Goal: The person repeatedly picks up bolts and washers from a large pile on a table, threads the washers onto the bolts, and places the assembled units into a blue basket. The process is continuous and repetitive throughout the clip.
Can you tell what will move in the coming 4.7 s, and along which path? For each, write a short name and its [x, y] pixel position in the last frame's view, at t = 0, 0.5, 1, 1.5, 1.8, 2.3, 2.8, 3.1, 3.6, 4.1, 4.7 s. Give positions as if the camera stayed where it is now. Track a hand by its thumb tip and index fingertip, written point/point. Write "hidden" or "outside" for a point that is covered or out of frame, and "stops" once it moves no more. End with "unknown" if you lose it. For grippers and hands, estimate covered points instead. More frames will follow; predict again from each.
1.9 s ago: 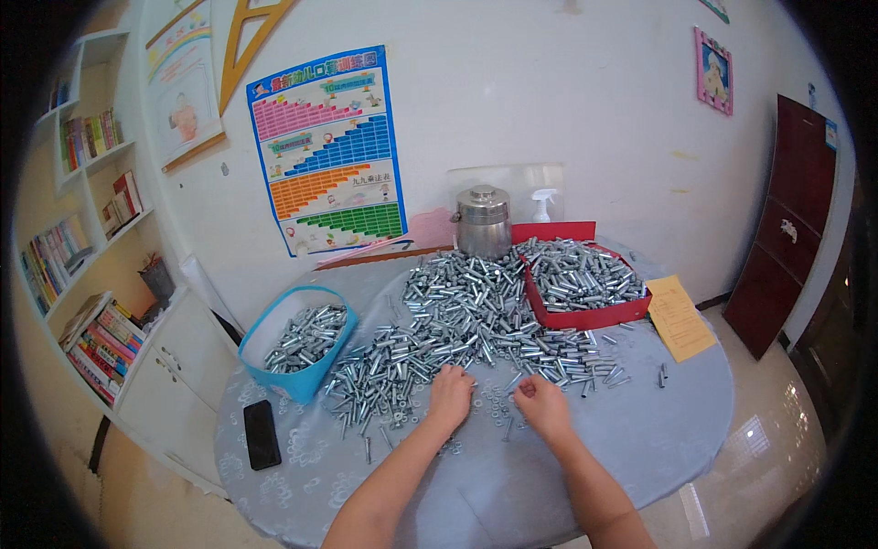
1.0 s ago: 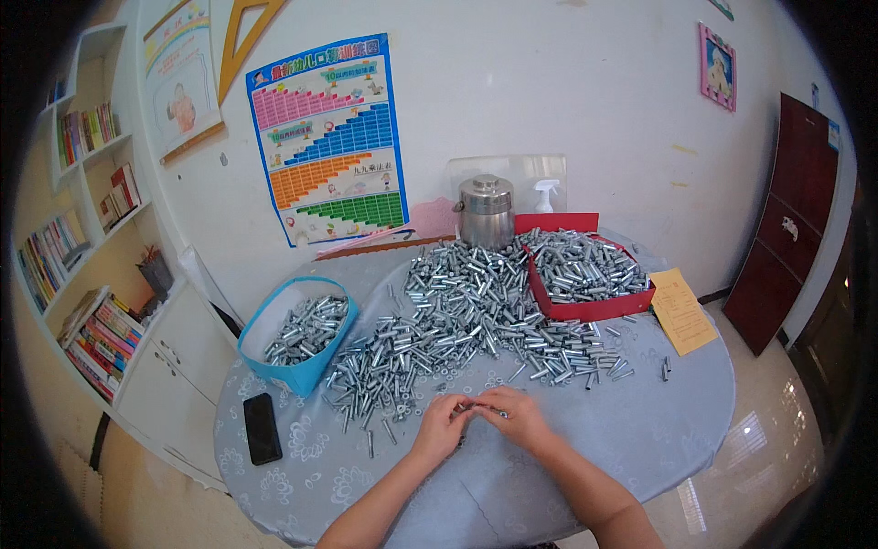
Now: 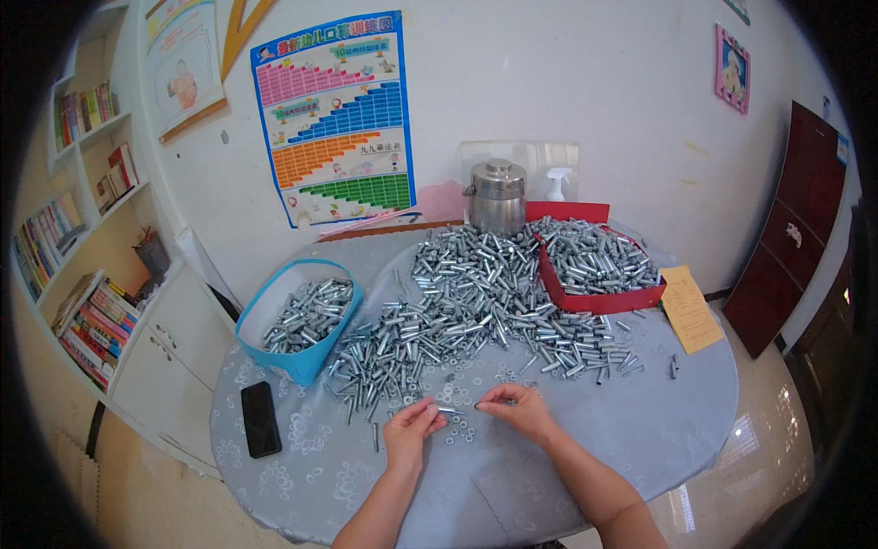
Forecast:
silver expansion bolt: [444, 409] [453, 411] [459, 413] [451, 406] [453, 406] [461, 411] [464, 411] [464, 411] [455, 406] [460, 410] [469, 416]
small hex nut: hidden hidden hidden hidden hidden hidden hidden hidden [472, 426] [484, 400] [483, 411]
left hand: [433, 410]/[432, 401] [438, 413]/[441, 409] [445, 415]/[453, 413] [437, 412]/[443, 410] [438, 414]/[443, 411] [446, 417]/[449, 415] [446, 417]/[452, 415] [447, 416]/[453, 416] [440, 413]/[446, 412] [444, 416]/[449, 415] [452, 419]/[455, 420]
right hand: [483, 407]/[485, 402] [475, 413]/[474, 405] [476, 413]/[471, 400] [495, 400]/[498, 393] [493, 401]/[496, 396] [479, 406]/[477, 398] [481, 406]/[477, 393] [481, 409]/[476, 398] [481, 432]/[478, 423] [485, 410]/[486, 399] [488, 404]/[487, 416]

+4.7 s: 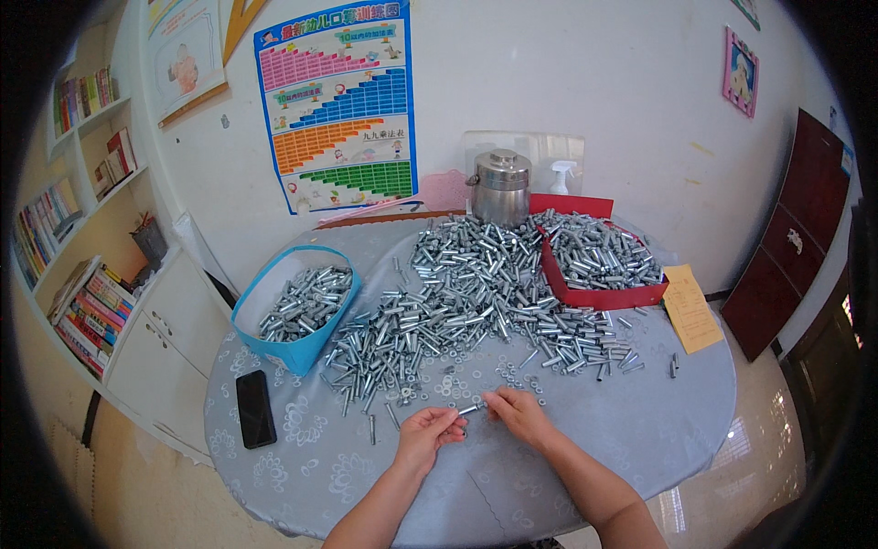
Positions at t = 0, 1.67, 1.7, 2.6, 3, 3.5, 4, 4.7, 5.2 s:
silver expansion bolt: [468, 410] [461, 405] [462, 405] [462, 408] [460, 406] [459, 407] [342, 344] hidden hidden
silver expansion bolt: [391, 414] [391, 414] [391, 414] [391, 414] [391, 414] [391, 414] [391, 414] [398, 418] [418, 403]
small hex nut: [483, 405] [478, 399] [479, 399] [475, 406] [475, 401] [474, 403] [347, 338] hidden hidden
left hand: [451, 412]/[453, 413] [441, 407]/[444, 409] [442, 407]/[445, 409] [447, 410]/[448, 411] [443, 408]/[446, 410] [442, 407]/[443, 408] [336, 351]/[335, 351] [397, 410]/[383, 412] [412, 398]/[410, 397]
right hand: [488, 398]/[487, 410] [484, 405]/[481, 392] [484, 406]/[481, 393] [483, 408]/[482, 405] [489, 396]/[479, 406] [489, 398]/[475, 403] [508, 377]/[494, 381] [508, 381]/[505, 376] [554, 366]/[551, 358]

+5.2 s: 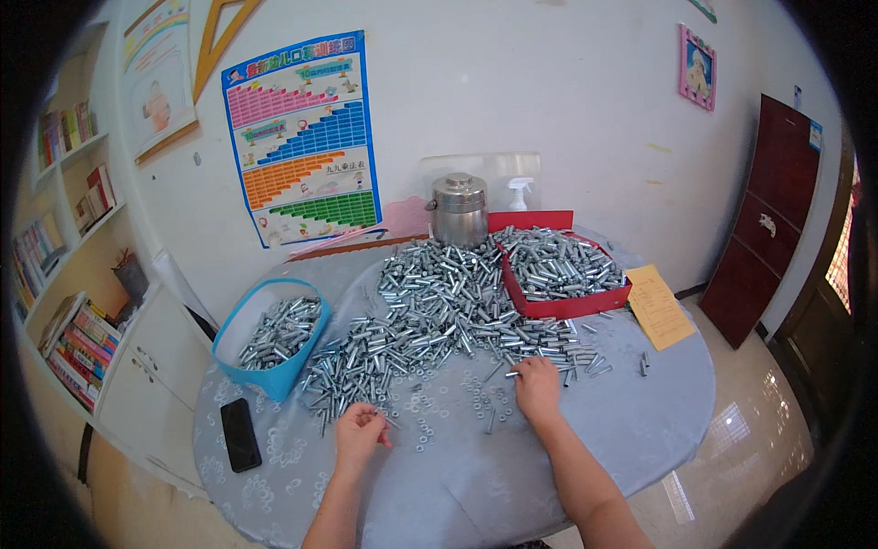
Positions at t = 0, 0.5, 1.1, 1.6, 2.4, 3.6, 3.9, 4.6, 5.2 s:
silver expansion bolt: [386, 419] [414, 423] [430, 429] [404, 417] [418, 423] [408, 418] [414, 422] [401, 417] [399, 417]
silver metal sleeve: [513, 373] [445, 420] [438, 429] [410, 415] [423, 423] [412, 419] [417, 422] [404, 416] [403, 416]
left hand: [383, 415]/[382, 415] [402, 426]/[403, 424] [423, 434]/[429, 428] [395, 422]/[400, 415] [404, 427]/[414, 423] [396, 423]/[406, 420] [400, 426]/[410, 422] [387, 422]/[399, 419] [385, 421]/[397, 415]
right hand: [520, 376]/[516, 369] [453, 425]/[449, 415] [441, 434]/[436, 422] [452, 416]/[457, 408] [440, 416]/[439, 411] [449, 413]/[450, 405] [443, 412]/[444, 409] [428, 445]/[423, 436] [432, 445]/[430, 434]

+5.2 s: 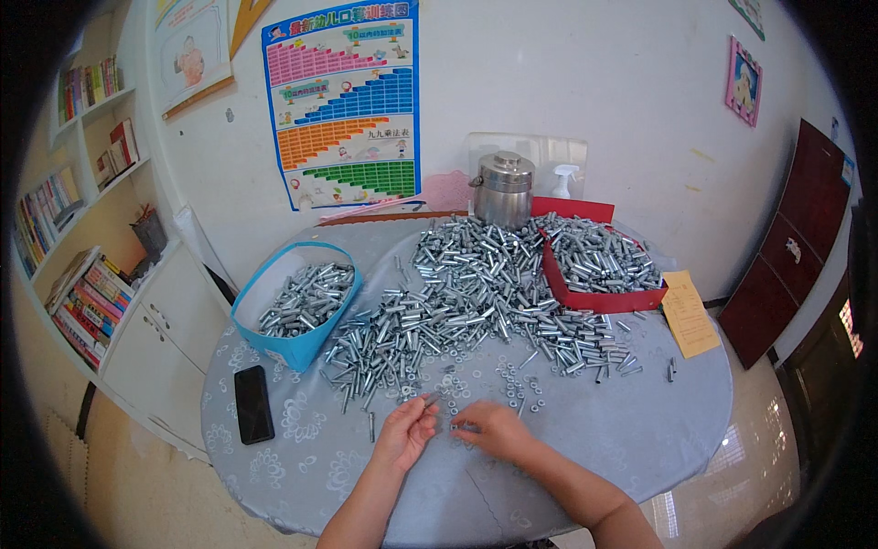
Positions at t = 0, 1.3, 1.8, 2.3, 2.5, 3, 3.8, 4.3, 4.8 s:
silver expansion bolt: [431, 399] [456, 413] [460, 416] [445, 406] [447, 406] [447, 401] [426, 391] [455, 399] [419, 386]
silver metal sleeve: [432, 398] [457, 413] [461, 416] [446, 406] [447, 406] [447, 401] [426, 391] [455, 399] [419, 386]
small hex nut: [454, 427] [472, 412] [476, 416] [460, 404] [461, 403] [461, 398] [434, 383] [464, 392] hidden
left hand: [414, 402]/[426, 397] [438, 411]/[447, 408] [440, 412]/[449, 410] [428, 407]/[438, 405] [429, 407]/[439, 405] [426, 406]/[434, 403] [414, 402]/[416, 394] [441, 409]/[443, 400] [412, 398]/[408, 389]
right hand: [459, 431]/[458, 420] [474, 405]/[473, 409] [476, 411]/[477, 420] [479, 405]/[470, 408] [479, 404]/[468, 409] [477, 405]/[465, 413] [566, 371]/[564, 364] [474, 401]/[475, 391] [504, 378]/[508, 370]

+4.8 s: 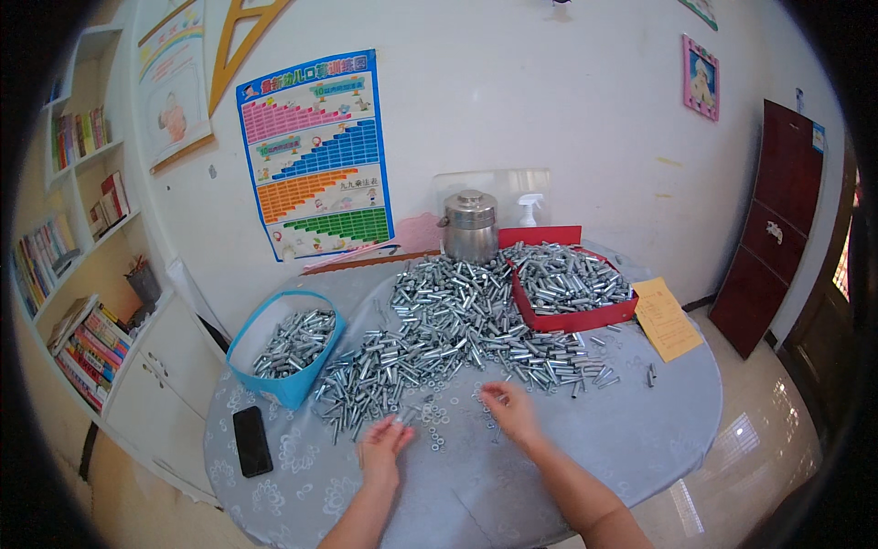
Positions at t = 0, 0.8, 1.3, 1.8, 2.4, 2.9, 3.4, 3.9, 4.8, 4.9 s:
silver expansion bolt: [503, 383] [503, 383] [503, 383] [497, 387] [484, 391] [473, 401] [465, 409] [443, 424] [406, 427] [407, 427]
silver metal sleeve: hidden hidden hidden hidden hidden [364, 400] [392, 415] [422, 431] [406, 425] [407, 425]
left hand: [396, 426]/[392, 419] [316, 371]/[311, 358] [393, 411]/[397, 405] [391, 417]/[393, 412] [356, 417]/[346, 402] [367, 406]/[363, 399] [393, 422]/[391, 412] [430, 440]/[430, 429] [411, 429]/[404, 415] [408, 429]/[401, 417]
right hand: [481, 402]/[484, 395] [518, 390]/[517, 381] [527, 357]/[529, 348] [512, 384]/[507, 376] [494, 397]/[498, 394] [485, 407]/[488, 401] [477, 411]/[479, 404] [462, 427]/[460, 419] [450, 421]/[456, 414] [450, 422]/[455, 415]

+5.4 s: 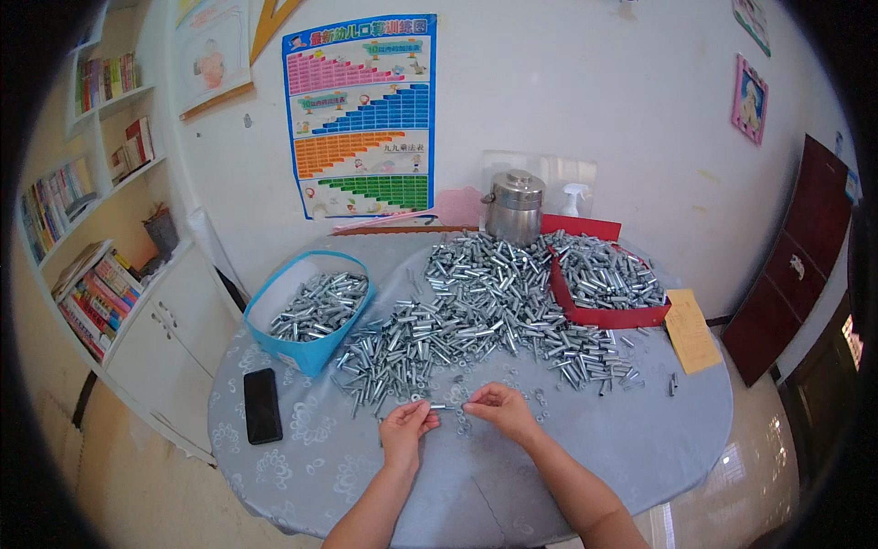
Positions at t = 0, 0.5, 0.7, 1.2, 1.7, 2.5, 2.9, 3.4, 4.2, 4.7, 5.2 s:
small hex nut: hidden hidden hidden hidden hidden [464, 427] [460, 408] [462, 409] [441, 397] hidden hidden
left hand: [425, 406]/[425, 403] [429, 410]/[433, 409] [420, 406]/[425, 406] [421, 406]/[424, 407] [431, 411]/[435, 412] [425, 407]/[430, 409] [431, 411]/[435, 412] [433, 411]/[435, 412] [416, 403]/[417, 405] [329, 315]/[323, 305] [388, 429]/[371, 430]
right hand: [467, 407]/[472, 403] [462, 412]/[461, 401] [457, 418]/[458, 405] [458, 427]/[460, 422] [464, 409]/[462, 405] [467, 433]/[466, 421] [467, 416]/[467, 404] [475, 402]/[469, 410] [472, 406]/[462, 418] [490, 388]/[476, 401] [487, 393]/[479, 400]

